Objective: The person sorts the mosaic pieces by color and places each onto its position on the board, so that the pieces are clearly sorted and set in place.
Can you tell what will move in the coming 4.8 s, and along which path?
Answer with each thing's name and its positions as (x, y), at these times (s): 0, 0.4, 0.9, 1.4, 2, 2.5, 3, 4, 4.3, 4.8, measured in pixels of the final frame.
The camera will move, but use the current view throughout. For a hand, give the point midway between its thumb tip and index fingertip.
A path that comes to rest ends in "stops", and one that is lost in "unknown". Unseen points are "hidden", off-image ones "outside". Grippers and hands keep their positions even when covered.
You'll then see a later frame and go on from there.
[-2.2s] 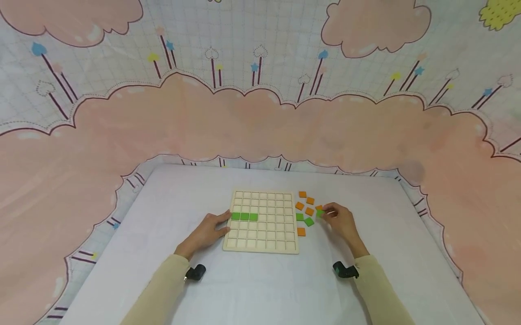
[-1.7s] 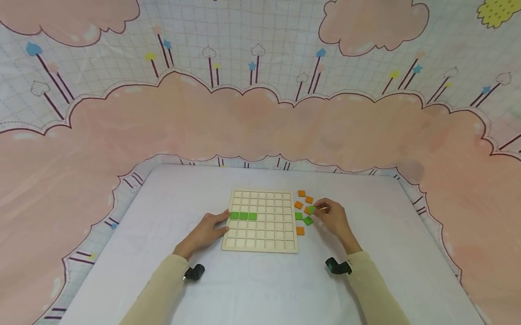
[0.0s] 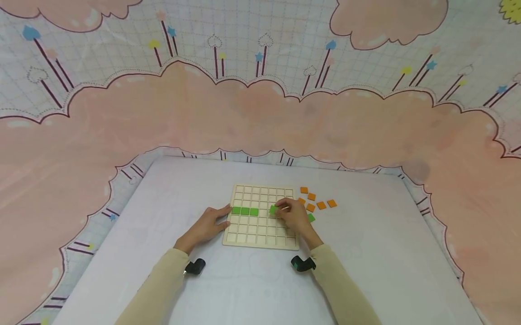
green square mosaic tile: (274, 209) (267, 211) stops
right hand: (270, 209) (263, 209) (260, 210) (259, 210) (262, 207) (270, 207) (285, 209) (307, 214) (307, 216) (305, 218)

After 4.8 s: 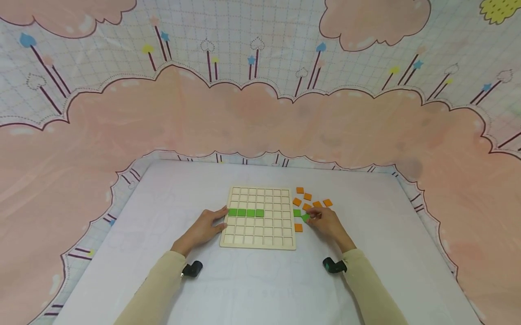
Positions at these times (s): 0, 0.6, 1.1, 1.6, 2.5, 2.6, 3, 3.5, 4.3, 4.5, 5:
green square mosaic tile: (305, 218) (306, 218) (304, 214) (295, 209) (276, 210) (274, 211) (271, 211) stops
right hand: (302, 217) (303, 217) (301, 213) (292, 208) (272, 209) (271, 209) (267, 209) (266, 210) (264, 209) (264, 206) (271, 203)

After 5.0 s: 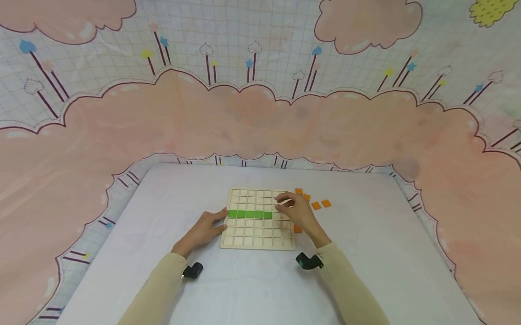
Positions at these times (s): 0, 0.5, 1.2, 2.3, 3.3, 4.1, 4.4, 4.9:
green square mosaic tile: (296, 214) (296, 214) (296, 214) (296, 214) (297, 215) (288, 213) (283, 214) (278, 214)
right hand: (270, 204) (282, 206) (297, 211) (294, 212) (295, 214) (286, 212) (280, 212) (275, 211)

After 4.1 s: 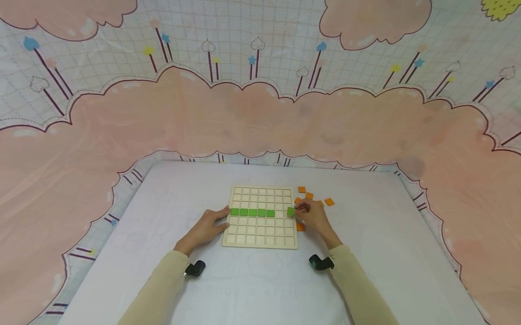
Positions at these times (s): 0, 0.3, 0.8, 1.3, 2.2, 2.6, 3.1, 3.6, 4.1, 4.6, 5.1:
green square mosaic tile: (291, 211) (286, 212) (280, 212) stops
right hand: (289, 211) (283, 210) (278, 210) (276, 212) (283, 207) (294, 203) (309, 204) (321, 202) (328, 200) (329, 197) (326, 201)

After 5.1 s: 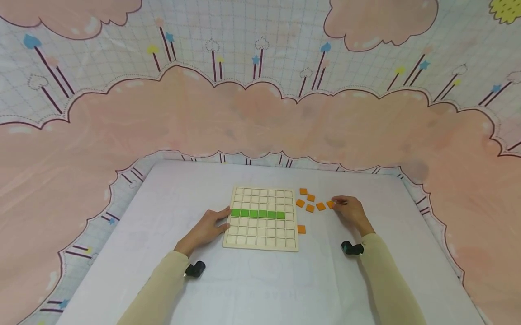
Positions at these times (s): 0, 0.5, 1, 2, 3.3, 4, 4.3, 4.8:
orange square mosaic tile: (331, 204) (332, 204) (329, 204) (311, 204) (275, 211) (259, 213) (253, 214) (243, 216)
right hand: (328, 203) (329, 205) (327, 203) (309, 201) (271, 209) (255, 212) (249, 213) (240, 214)

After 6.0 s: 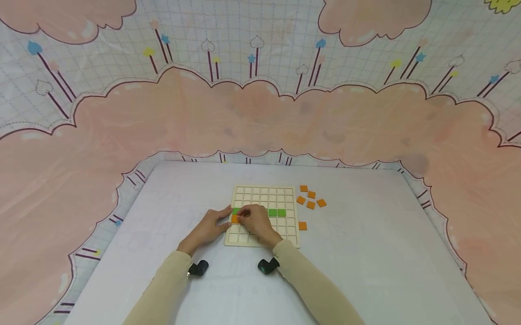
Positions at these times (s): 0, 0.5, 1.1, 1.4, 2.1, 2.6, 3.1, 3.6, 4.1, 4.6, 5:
right hand: (232, 216) (233, 216) (237, 209) (244, 207) (267, 205) (282, 208) (298, 207) (315, 201) (321, 202) (318, 201) (317, 203)

